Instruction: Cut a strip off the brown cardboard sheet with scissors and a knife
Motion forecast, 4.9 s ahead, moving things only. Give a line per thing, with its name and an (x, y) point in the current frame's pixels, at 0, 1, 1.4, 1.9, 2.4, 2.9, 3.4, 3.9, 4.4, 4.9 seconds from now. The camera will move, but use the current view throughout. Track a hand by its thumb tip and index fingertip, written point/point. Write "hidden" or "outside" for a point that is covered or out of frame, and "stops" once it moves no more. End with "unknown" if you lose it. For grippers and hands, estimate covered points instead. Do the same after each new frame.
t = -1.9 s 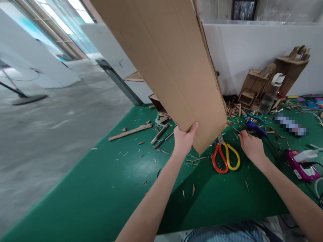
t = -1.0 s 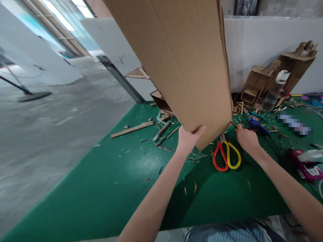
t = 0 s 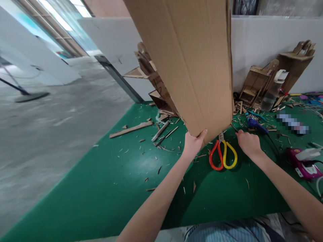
brown cardboard sheet: (191, 54) (188, 55) (186, 55) (179, 54) (203, 69) (205, 85) (205, 96) (208, 103) (208, 105) (209, 100)
utility knife: (236, 130) (237, 133) (235, 131) (245, 132) (246, 125) (249, 113) (244, 118) (244, 118) (243, 117) (250, 103)
left hand: (206, 130)/(203, 123) (206, 130)/(203, 122) (205, 131)/(202, 123) (203, 129)/(198, 121) (186, 135)/(176, 117) (184, 131)/(180, 124) (186, 134)/(183, 128) (187, 135)/(186, 129) stops
right hand: (237, 134)/(241, 137) (239, 137)/(243, 140) (238, 135)/(241, 137) (246, 137)/(250, 140) unknown

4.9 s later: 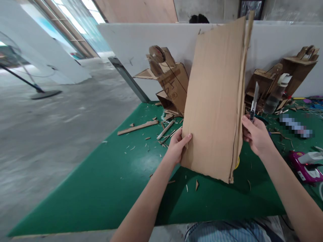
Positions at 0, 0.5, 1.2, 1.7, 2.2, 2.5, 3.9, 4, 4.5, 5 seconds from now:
brown cardboard sheet: (215, 101) (219, 107) (222, 117) (214, 125) (212, 139) (212, 141) (206, 144) (206, 144) (205, 142) (205, 138)
utility knife: (254, 104) (259, 105) (261, 99) (253, 101) (251, 104) (250, 105) (246, 111) (245, 113) (245, 108) (238, 111)
left hand: (193, 135)/(191, 129) (194, 137)/(195, 131) (195, 139)/(196, 134) (187, 143)/(187, 140) (194, 139)/(195, 137) (193, 142)/(193, 140) (190, 141)/(190, 140) (190, 141)/(190, 140) (191, 140)/(190, 140) (190, 136)/(191, 136)
right hand: (241, 118)/(242, 123) (243, 117)/(246, 122) (247, 107)/(249, 113) (240, 111)/(246, 115) unknown

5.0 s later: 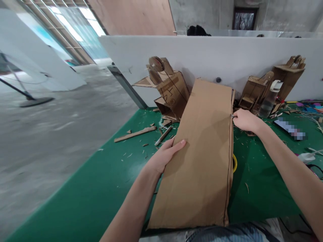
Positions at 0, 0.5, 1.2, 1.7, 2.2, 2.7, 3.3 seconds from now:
brown cardboard sheet: (203, 143) (204, 140) (204, 126) (205, 135) stops
utility knife: (234, 116) (231, 119) (232, 122) (232, 105) (231, 104) (228, 103) (227, 104)
left hand: (188, 142)/(189, 142) (193, 139)/(194, 136) (191, 129)/(191, 128) (191, 136)/(191, 135) (191, 138)/(190, 136) stops
right hand: (235, 121)/(234, 124) (233, 124)/(232, 124) (238, 132)/(235, 120) (236, 115)/(235, 105) (234, 113)/(233, 104) (233, 111)/(229, 106) (231, 110)/(228, 109)

